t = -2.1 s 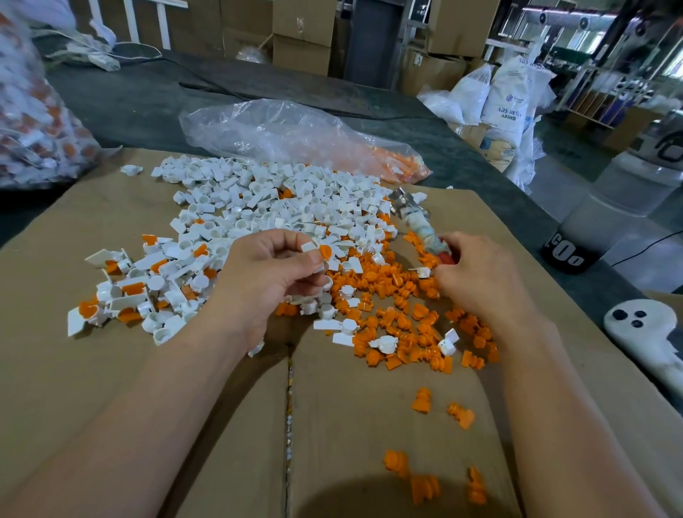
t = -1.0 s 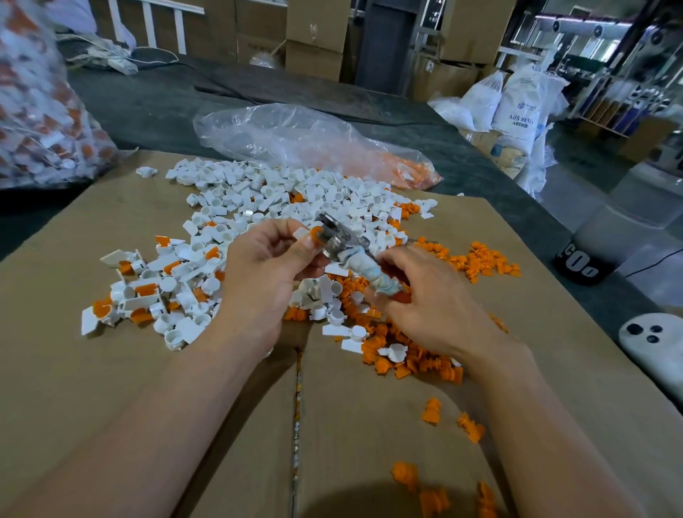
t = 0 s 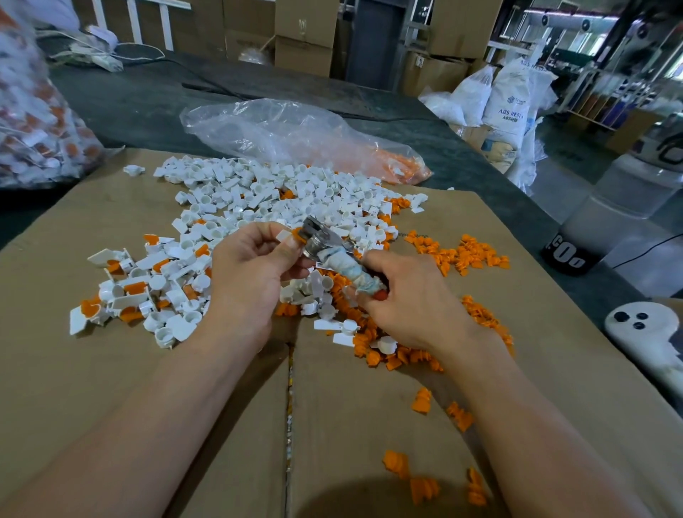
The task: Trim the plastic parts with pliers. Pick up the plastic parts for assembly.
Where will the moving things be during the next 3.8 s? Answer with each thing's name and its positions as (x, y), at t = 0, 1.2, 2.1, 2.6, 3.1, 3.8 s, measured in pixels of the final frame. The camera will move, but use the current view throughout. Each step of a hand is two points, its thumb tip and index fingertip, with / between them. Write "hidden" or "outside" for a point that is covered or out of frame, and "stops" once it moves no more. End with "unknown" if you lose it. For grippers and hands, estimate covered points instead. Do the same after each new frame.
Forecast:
pliers with cloth-wrapped red and black handles: (350, 270) (426, 256) (415, 270) (416, 273) (423, 272) (423, 272)
white plastic part with orange insert: (292, 236) (247, 209) hidden hidden hidden hidden
left hand: (297, 239)/(298, 238) (253, 214)/(251, 208) (294, 263)/(313, 244) (305, 275)/(308, 270) (290, 275)/(304, 258) (325, 257)/(331, 248)
right hand: (345, 289)/(367, 292) (407, 269)/(440, 263) (396, 286)/(429, 272) (392, 284)/(425, 263) (396, 255)/(413, 235) (346, 316)/(333, 299)

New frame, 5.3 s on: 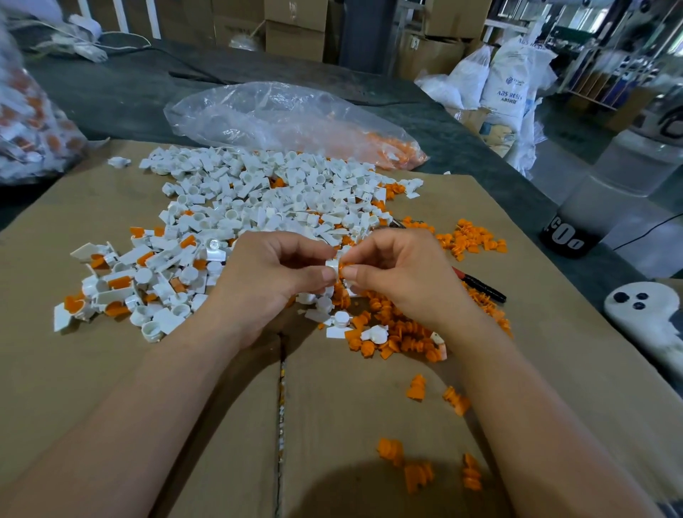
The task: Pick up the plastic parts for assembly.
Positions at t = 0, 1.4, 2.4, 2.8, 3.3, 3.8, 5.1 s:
small white plastic part: (332, 265) (313, 263) (315, 255) (320, 256) (320, 251) stops
small orange plastic insert: (341, 271) (328, 263) (332, 262) (336, 264) (335, 258) stops
left hand: (335, 274)/(340, 252) (328, 235)/(316, 260) (328, 267)/(327, 257) (331, 269)/(330, 262) (331, 262)/(330, 255) (327, 257)/(327, 253) (329, 264)/(329, 259)
right hand: (338, 270)/(338, 265) (319, 279)/(328, 252) (323, 278)/(316, 233) (325, 279)/(320, 244) (333, 248)/(321, 266) (333, 255)/(319, 233) (329, 271)/(327, 243)

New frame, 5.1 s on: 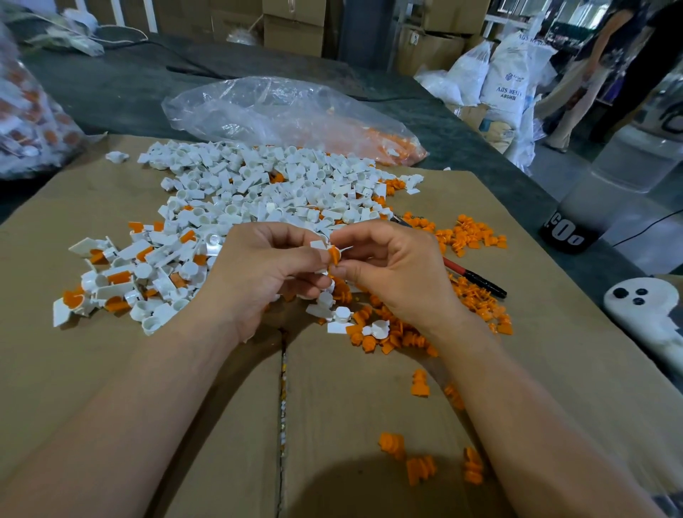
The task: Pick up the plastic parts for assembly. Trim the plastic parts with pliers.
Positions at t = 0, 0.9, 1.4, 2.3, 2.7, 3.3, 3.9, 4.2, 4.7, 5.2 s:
pliers with cloth-wrapped red and black handles: (423, 249) (423, 249) (423, 249) (423, 249) (423, 249) (408, 252) (409, 208) (371, 225) (348, 245) (346, 250)
small white plastic part: (319, 247) (318, 250) (320, 250) (317, 247) (308, 243) (306, 243) (290, 228) (284, 221) (277, 216) (279, 223)
small orange plastic insert: (334, 254) (334, 259) (335, 259) (332, 254) (323, 247) (321, 247) (305, 226) (300, 220) (290, 211) (291, 220)
left hand: (330, 261)/(330, 256) (330, 264)/(327, 259) (330, 265)/(327, 258) (330, 259)/(324, 255) (321, 254)/(318, 248) (319, 253)/(318, 246) (306, 231)/(299, 228) (301, 224)/(296, 221) (290, 218)/(289, 216) (291, 224)/(292, 221)
right hand: (330, 267)/(329, 239) (331, 268)/(323, 230) (330, 268)/(326, 230) (338, 265)/(335, 219) (408, 257)/(435, 228) (401, 276)/(430, 279) (417, 234)/(409, 207) (380, 255)/(373, 225) (354, 272)/(348, 242) (360, 281)/(362, 277)

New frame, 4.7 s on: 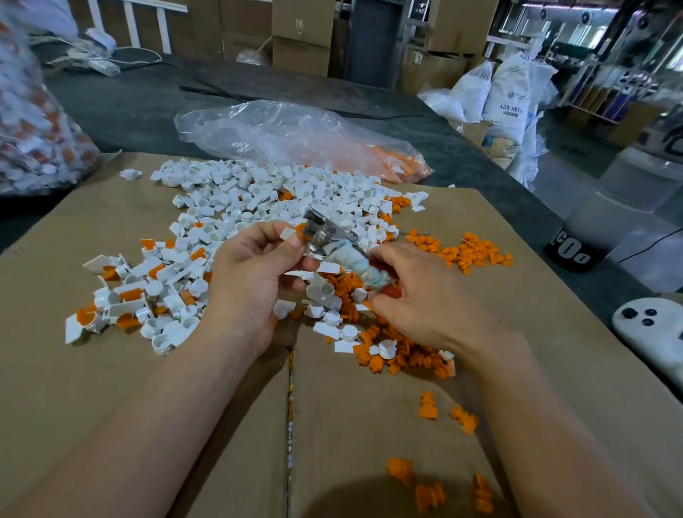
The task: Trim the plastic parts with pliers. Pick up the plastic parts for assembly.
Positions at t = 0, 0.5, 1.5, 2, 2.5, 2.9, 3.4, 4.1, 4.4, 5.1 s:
pliers with cloth-wrapped red and black handles: (357, 264) (359, 270) (351, 272) (410, 250) (427, 260) (422, 265) (419, 270) (431, 267) stops
small orange plastic insert: (301, 230) (301, 237) (299, 240) (255, 231) hidden hidden hidden hidden hidden hidden
left hand: (300, 236)/(300, 234) (301, 242)/(303, 240) (298, 246)/(297, 245) (247, 224)/(253, 216) (244, 230)/(242, 214) (337, 314)/(330, 284) (326, 280)/(327, 278) (326, 264)/(322, 231) (335, 283)/(334, 241) (342, 288)/(334, 264)
right hand: (362, 289)/(356, 259) (368, 297)/(370, 295) (356, 295)/(360, 284) (395, 270)/(420, 239) (408, 275)/(442, 263) (401, 278)/(436, 265) (399, 272)/(430, 260) (354, 306)/(360, 286) (358, 304)/(359, 288) (355, 271)/(360, 271)

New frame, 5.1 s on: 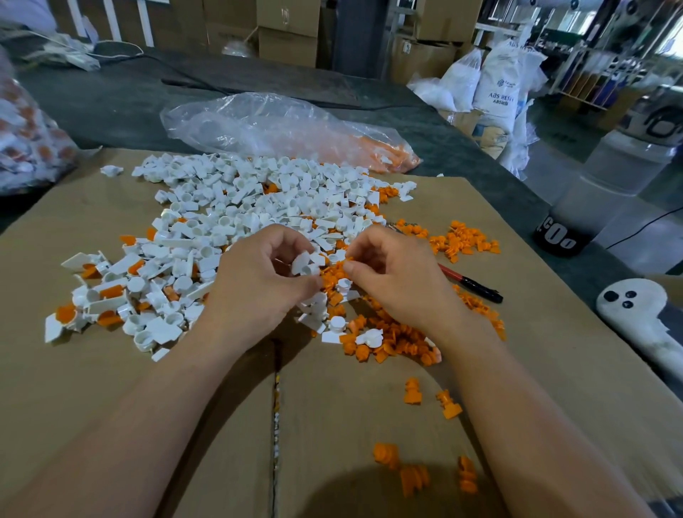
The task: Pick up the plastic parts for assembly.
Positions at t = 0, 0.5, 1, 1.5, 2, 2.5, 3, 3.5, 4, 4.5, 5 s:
small white plastic part: (303, 263) (311, 256) (307, 256) (318, 266) (314, 265) (313, 260) (310, 255) (310, 256) (309, 256) (310, 256) (312, 261)
small orange plastic insert: hidden (333, 255) (323, 254) (330, 265) (326, 266) (326, 263) (324, 263) (324, 265) (324, 263) (324, 264) (327, 270)
left hand: (327, 279)/(317, 254) (315, 264)/(323, 238) (323, 266)/(322, 242) (328, 279)/(328, 250) (322, 276)/(326, 249) (322, 266)/(338, 242) (320, 267)/(314, 266) (319, 271)/(315, 269) (320, 273)/(314, 275) stops
right hand: (339, 261)/(343, 261) (330, 253)/(326, 245) (328, 255)/(332, 256) (330, 264)/(334, 270) (319, 270)/(328, 271) (315, 274)/(324, 249) (312, 281)/(320, 254) (317, 281)/(313, 257) (325, 277)/(314, 255) (322, 282)/(317, 256) (320, 284)/(315, 244)

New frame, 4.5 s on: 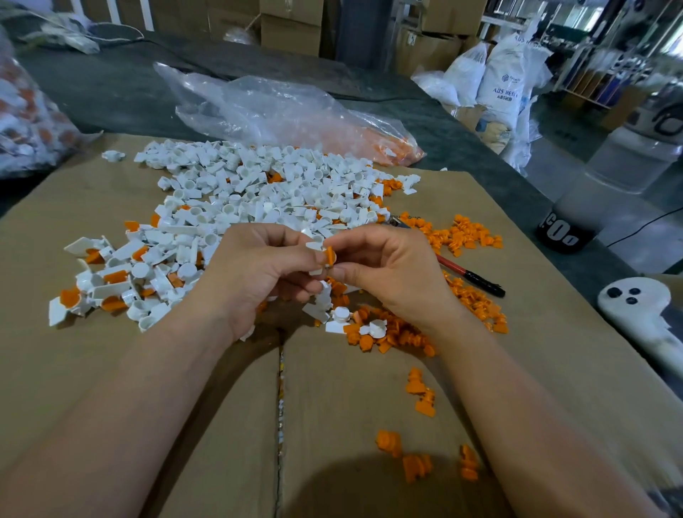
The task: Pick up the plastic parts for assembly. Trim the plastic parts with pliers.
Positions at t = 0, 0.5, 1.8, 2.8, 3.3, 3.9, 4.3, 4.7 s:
pliers with cloth-wrapped red and black handles: (416, 248) (416, 248) (416, 248) (407, 253) (424, 237) (357, 235) (350, 242) (349, 249)
small white plastic part: (316, 247) (318, 252) (321, 254) (313, 243) (307, 237) (283, 215) (279, 212) (278, 217)
small orange plastic insert: (330, 255) (333, 261) (334, 266) (328, 248) (322, 241) (299, 214) (295, 211) (293, 218)
left hand: (327, 263)/(319, 261) (328, 267)/(320, 266) (329, 269)/(323, 267) (325, 254)/(319, 254) (321, 246)/(315, 245) (301, 218)/(294, 219) (296, 216)/(289, 214) (292, 220)/(286, 222)
right hand: (328, 273)/(323, 247) (326, 274)/(321, 234) (333, 263)/(327, 252) (400, 282)/(433, 272) (431, 261)/(439, 265) (369, 262)/(362, 223) (356, 271)/(351, 245) (362, 276)/(354, 268)

